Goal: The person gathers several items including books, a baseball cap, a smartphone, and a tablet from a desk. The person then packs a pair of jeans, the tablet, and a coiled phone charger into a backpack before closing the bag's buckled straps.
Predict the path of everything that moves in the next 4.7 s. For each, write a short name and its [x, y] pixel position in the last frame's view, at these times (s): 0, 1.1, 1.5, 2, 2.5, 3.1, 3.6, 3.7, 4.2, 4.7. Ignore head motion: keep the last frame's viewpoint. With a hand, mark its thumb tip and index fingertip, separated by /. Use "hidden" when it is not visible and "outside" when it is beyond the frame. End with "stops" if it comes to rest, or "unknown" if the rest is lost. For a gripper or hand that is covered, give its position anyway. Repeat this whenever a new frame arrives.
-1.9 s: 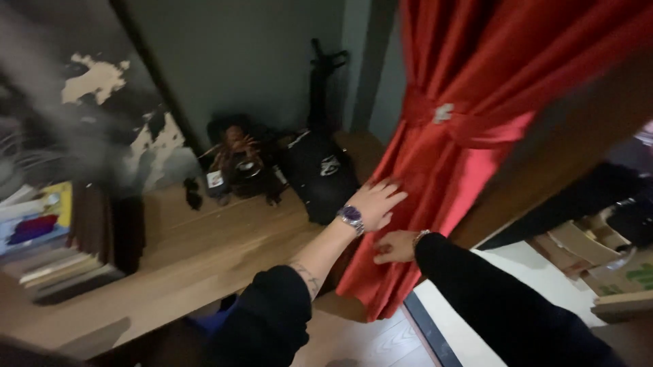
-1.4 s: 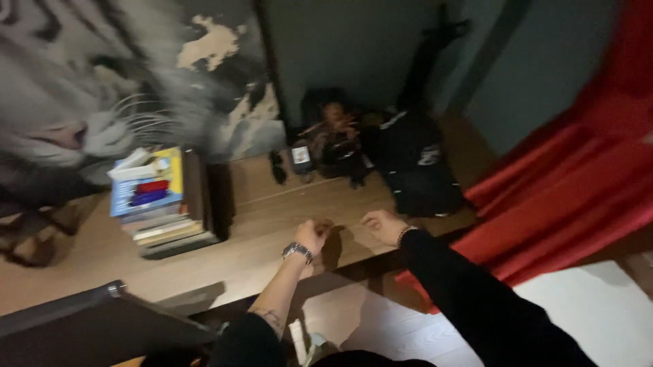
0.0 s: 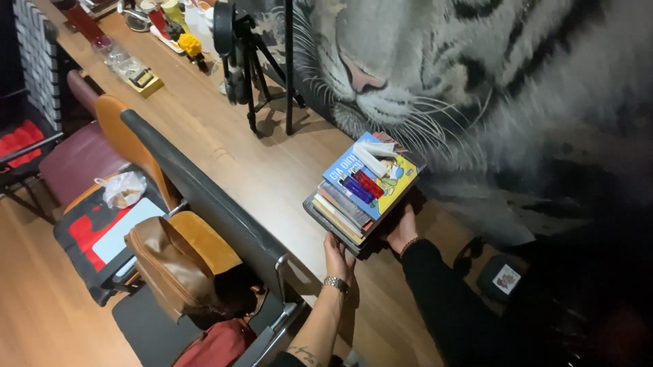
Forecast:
stack of books with lighters on top: [363, 190] [337, 166] [329, 159] stops
left hand: [329, 232]/[332, 230] [305, 201]/[308, 205] [349, 237]/[356, 243] [475, 320]/[477, 328] outside outside outside outside outside outside
right hand: [408, 194]/[389, 199] [373, 167]/[364, 177] [399, 203]/[392, 210] [503, 331]/[486, 322] outside outside outside outside outside outside

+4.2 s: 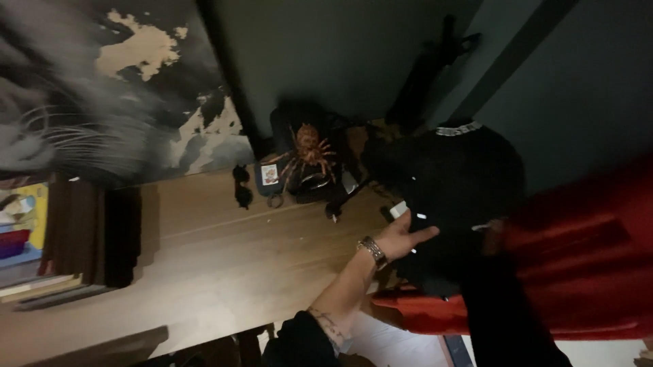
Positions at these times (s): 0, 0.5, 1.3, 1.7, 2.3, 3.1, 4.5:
black baseball cap: [471, 194] [355, 278] [198, 265] [201, 265] [182, 271] [172, 250] [180, 262]
black running vest backpack: [444, 214] [319, 308] [173, 303] [186, 292] [173, 283] [131, 268] [122, 277]
left hand: [432, 231]/[430, 211] [306, 339]/[317, 312] [172, 297]/[167, 293] [171, 300]/[165, 296] [154, 304]/[145, 288] [134, 286]/[114, 268] [151, 315]/[131, 317]
right hand: [439, 223]/[419, 221] [368, 280]/[354, 274] [192, 264]/[214, 261] [229, 234]/[237, 244] [205, 219]/[208, 207] [203, 204]/[207, 176] [213, 270]/[224, 245]

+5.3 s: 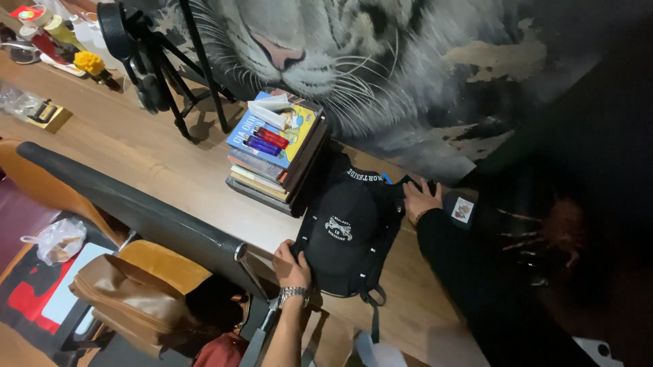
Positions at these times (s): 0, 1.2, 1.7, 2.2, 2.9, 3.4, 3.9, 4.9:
black baseball cap: [345, 220] [323, 220] [406, 312] [371, 297] [327, 250] [316, 248] [318, 249] [322, 249]
black sunglasses: [427, 203] [427, 203] [428, 205] [419, 200] [376, 210] [372, 202] [368, 194] [364, 206]
left hand: [300, 254]/[292, 243] [344, 273]/[285, 239] [376, 365]/[357, 302] [359, 355]/[320, 300] [344, 305]/[286, 272] [333, 303]/[276, 274] [332, 303]/[275, 273] [337, 304]/[284, 272]
right hand: [405, 199]/[404, 184] [411, 230]/[424, 220] [425, 220]/[432, 208] [411, 209]/[427, 190] [375, 218]/[363, 200] [357, 214]/[354, 195] [360, 202]/[359, 186] [358, 215]/[363, 200]

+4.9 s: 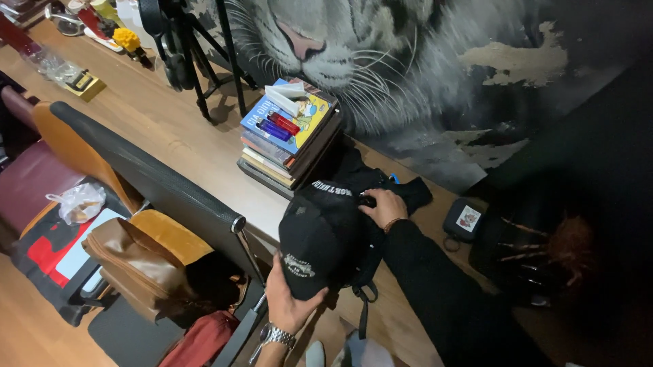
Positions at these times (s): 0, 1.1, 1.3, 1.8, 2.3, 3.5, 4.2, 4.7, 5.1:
black baseball cap: [318, 234] [349, 213] stops
white power bank: outside outside outside outside outside [416, 282] [412, 274] [413, 270] [413, 268]
left hand: [324, 289]/[277, 250] [368, 252]/[331, 208] [399, 273]/[392, 233] [462, 327]/[455, 296] outside/[510, 351] [411, 313]/[405, 280] [403, 311]/[416, 265] [402, 303]/[415, 262] [402, 300]/[415, 261]
right hand: [359, 208]/[365, 194] [432, 264]/[443, 248] [459, 291]/[467, 278] outside outside [404, 272]/[444, 266] [437, 261]/[446, 265] [432, 278]/[440, 281] [427, 276]/[436, 276]

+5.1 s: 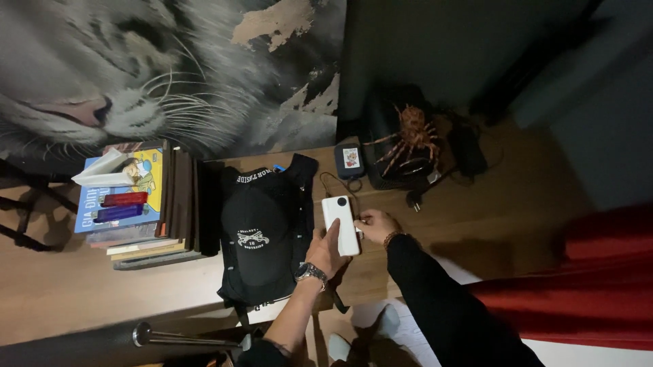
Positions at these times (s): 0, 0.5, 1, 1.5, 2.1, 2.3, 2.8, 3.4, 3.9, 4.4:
black power adapter with cord: [467, 150] [467, 150] [467, 143] [470, 137] [456, 150] [459, 154] [456, 165] hidden hidden hidden
left hand: [349, 257]/[337, 220] [386, 235]/[374, 226] [422, 210]/[405, 204] [440, 208]/[412, 193] [420, 220]/[405, 209] [426, 223]/[403, 204] [332, 235]/[339, 235] [264, 322]/[274, 331] outside outside
right hand: [353, 223]/[360, 217] [406, 216]/[408, 213] [464, 165]/[471, 160] [462, 150]/[473, 141] [446, 169]/[456, 157] [451, 175]/[471, 161] [380, 219]/[388, 226] [296, 276]/[292, 269] [283, 358]/[282, 351] outside

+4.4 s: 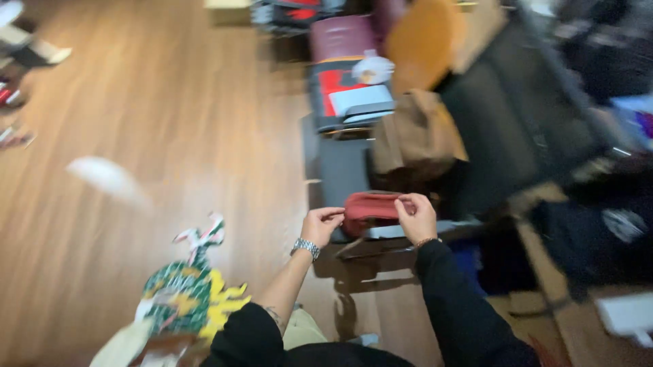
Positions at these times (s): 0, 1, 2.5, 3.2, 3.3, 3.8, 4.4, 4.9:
brown leather backpack: [416, 138] [416, 138] [411, 116] [410, 122] [410, 127] [413, 120] [407, 120] [402, 107]
folded blue jeans: hidden hidden hidden [419, 90] [419, 90] [419, 90] [405, 128] [415, 61]
left hand: [343, 217]/[344, 209] [245, 164]/[243, 162] [406, 94]/[425, 91] [412, 88]/[413, 90] [405, 98]/[404, 99] [410, 80]/[406, 84] [390, 97]/[413, 91] [384, 78]/[410, 65]
right hand: [397, 202]/[399, 199] [365, 185]/[371, 186] [435, 112]/[434, 127] [404, 99]/[402, 101] [392, 99]/[390, 102] [407, 108]/[397, 120] [392, 147]/[413, 148] [408, 94]/[433, 92]

